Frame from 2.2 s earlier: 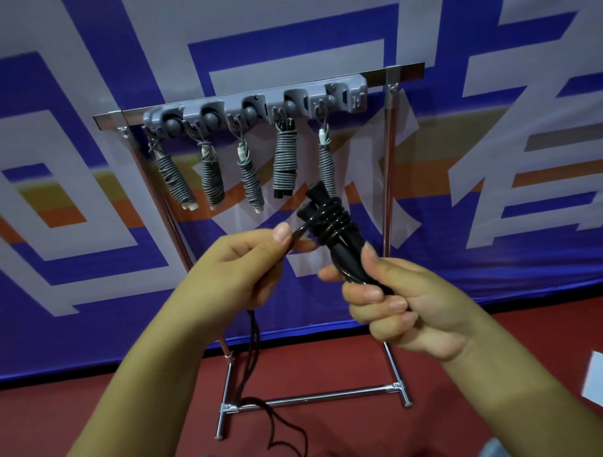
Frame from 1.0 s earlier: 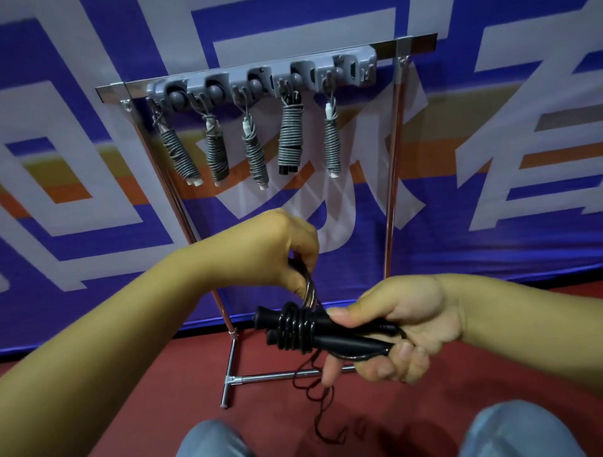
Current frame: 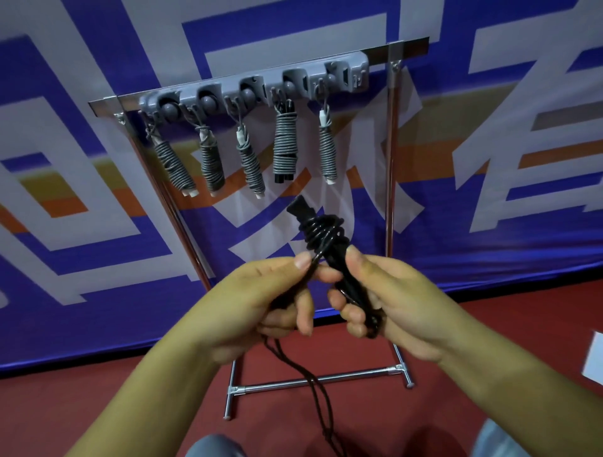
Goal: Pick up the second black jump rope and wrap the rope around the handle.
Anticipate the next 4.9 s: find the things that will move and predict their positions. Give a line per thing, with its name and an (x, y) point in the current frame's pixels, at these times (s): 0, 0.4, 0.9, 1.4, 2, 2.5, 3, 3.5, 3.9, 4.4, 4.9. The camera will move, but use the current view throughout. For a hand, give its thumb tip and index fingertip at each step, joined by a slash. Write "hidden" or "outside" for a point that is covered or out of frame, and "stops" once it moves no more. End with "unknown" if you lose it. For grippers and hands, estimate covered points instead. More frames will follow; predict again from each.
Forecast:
black jump rope: (335, 256) (333, 256) (330, 253) (319, 254) (322, 242) (321, 243) (326, 245) (329, 247) (330, 245) (334, 239) (326, 251)
left hand: (317, 252)/(340, 280) (324, 284)/(325, 285) (310, 286)/(288, 281) (318, 261)/(338, 205) (320, 243)/(320, 221) (327, 232)/(321, 219) (337, 242)/(310, 188) (347, 231)/(307, 204) (338, 234)/(310, 215) (307, 251)/(313, 248) (310, 253)/(339, 221)
right hand: (344, 247)/(317, 280) (342, 244)/(319, 274) (353, 239)/(315, 260) unknown

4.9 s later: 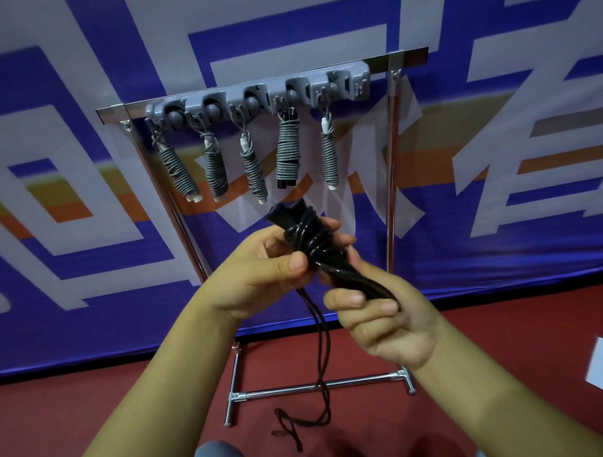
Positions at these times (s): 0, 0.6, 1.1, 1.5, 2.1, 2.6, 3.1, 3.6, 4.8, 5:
black jump rope: (330, 254) (330, 247) (324, 256) (330, 236) (326, 251) (348, 243) (352, 248) (349, 246) (334, 234) (340, 231)
left hand: (315, 256)/(342, 225) (314, 250)/(337, 232) (330, 261)/(324, 243) (330, 234)/(332, 227) (319, 230)/(327, 234) (337, 286)/(330, 263) (334, 261)/(341, 268) (338, 255)/(341, 238) (326, 242)/(329, 228) (336, 269)/(340, 228)
right hand: (329, 254)/(304, 279) (350, 243)/(325, 259) (339, 253)/(331, 258) (339, 270)/(357, 232) (352, 260)/(333, 230) (349, 278)/(354, 228) (373, 266)/(357, 246) (388, 243)/(344, 260) (356, 256)/(360, 222) (370, 249)/(374, 217)

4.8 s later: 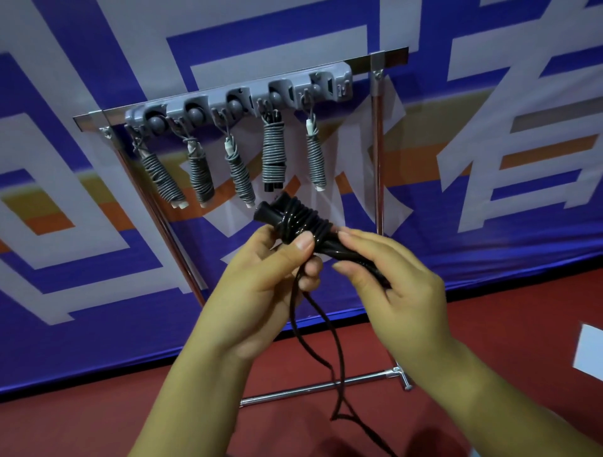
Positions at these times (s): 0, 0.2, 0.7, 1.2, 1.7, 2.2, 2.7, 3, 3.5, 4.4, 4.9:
black jump rope: (320, 237) (325, 234) (324, 249) (320, 252) (310, 241) (319, 232) (317, 246) (308, 244) (299, 243) (327, 223) (314, 231)
left hand: (312, 245)/(315, 231) (322, 274)/(326, 231) (323, 264)/(325, 244) (323, 269)/(321, 225) (311, 247)/(314, 234) (313, 263)/(319, 232) (319, 266)/(324, 255) (315, 258)/(315, 244) (319, 250)/(312, 250) (313, 247)/(337, 258) (317, 262)/(321, 236)
right hand: (343, 258)/(346, 224) (357, 251)/(359, 218) (355, 246)/(332, 247) (342, 258)/(316, 260) (312, 279)/(317, 242) (335, 254)/(322, 238) (342, 242)/(315, 259) (333, 239)/(301, 257) (328, 262)/(325, 234) (356, 232)/(331, 239) (353, 241)/(322, 250)

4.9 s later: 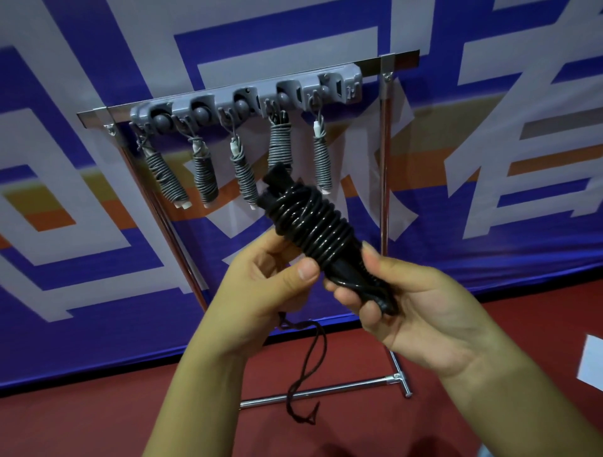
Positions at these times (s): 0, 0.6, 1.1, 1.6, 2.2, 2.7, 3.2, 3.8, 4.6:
black jump rope: (325, 239) (298, 232) (301, 231) (297, 239) (306, 246) (303, 247) (302, 251) (320, 231) (313, 232)
left hand: (330, 274)/(333, 245) (309, 245)/(298, 239) (329, 243)/(305, 223) (274, 201)/(275, 175) (273, 196)/(280, 213) (274, 196)/(277, 218) (265, 206)/(271, 221) (325, 251)/(328, 269) (316, 271)/(318, 273)
right hand: (366, 251)/(334, 260) (316, 276)/(314, 257) (338, 263)/(317, 267) (331, 262)/(305, 270) (340, 264)/(327, 280) (339, 265)/(316, 279) (333, 268)/(326, 283) (355, 247)/(331, 250) (358, 244)/(333, 253)

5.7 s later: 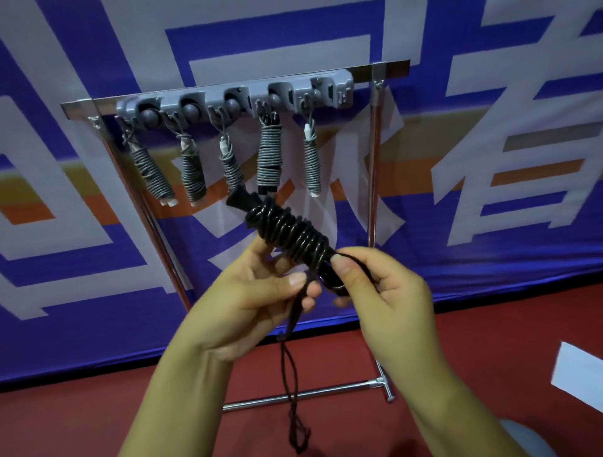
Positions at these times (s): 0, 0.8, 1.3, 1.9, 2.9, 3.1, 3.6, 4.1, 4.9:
black jump rope: (298, 239) (307, 247) (296, 234) (304, 235) (318, 242) (321, 234) (301, 231) (284, 236) (322, 218)
left hand: (316, 292)/(311, 242) (304, 279)/(315, 294) (314, 268)/(315, 239) (322, 269)/(317, 241) (328, 269)/(314, 281) (331, 267)/(303, 278) (336, 269)/(326, 228) (322, 251)/(307, 260) (314, 290)/(340, 299)
right hand: (338, 261)/(325, 256) (344, 256)/(335, 260) (340, 258)/(316, 270) (334, 269)/(326, 245) (350, 251)/(342, 245) (363, 249)/(347, 241) (346, 250)/(323, 244) (315, 280)/(321, 244) (356, 243)/(359, 204)

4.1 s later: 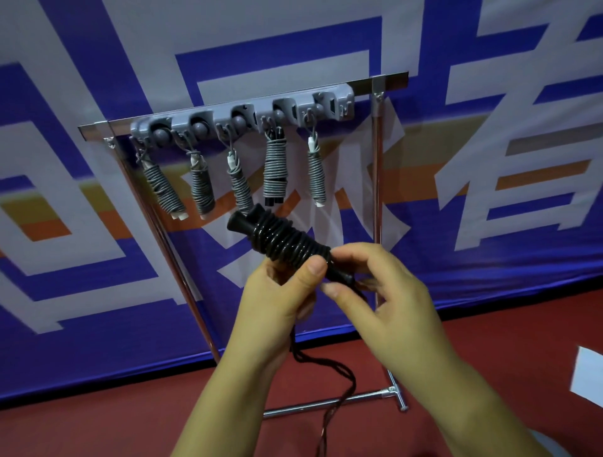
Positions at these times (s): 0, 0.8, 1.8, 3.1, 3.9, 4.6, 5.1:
black jump rope: (292, 247) (327, 229) (318, 207) (299, 240) (296, 228) (321, 223) (327, 223)
left hand: (328, 259)/(314, 269) (322, 297)/(348, 306) (313, 238)/(343, 258) (328, 286)/(318, 230) (313, 269)/(315, 236) (323, 262)/(319, 272) (311, 270)/(324, 267)
right hand: (323, 288)/(327, 254) (361, 251)/(362, 214) (345, 219)/(340, 201) unknown

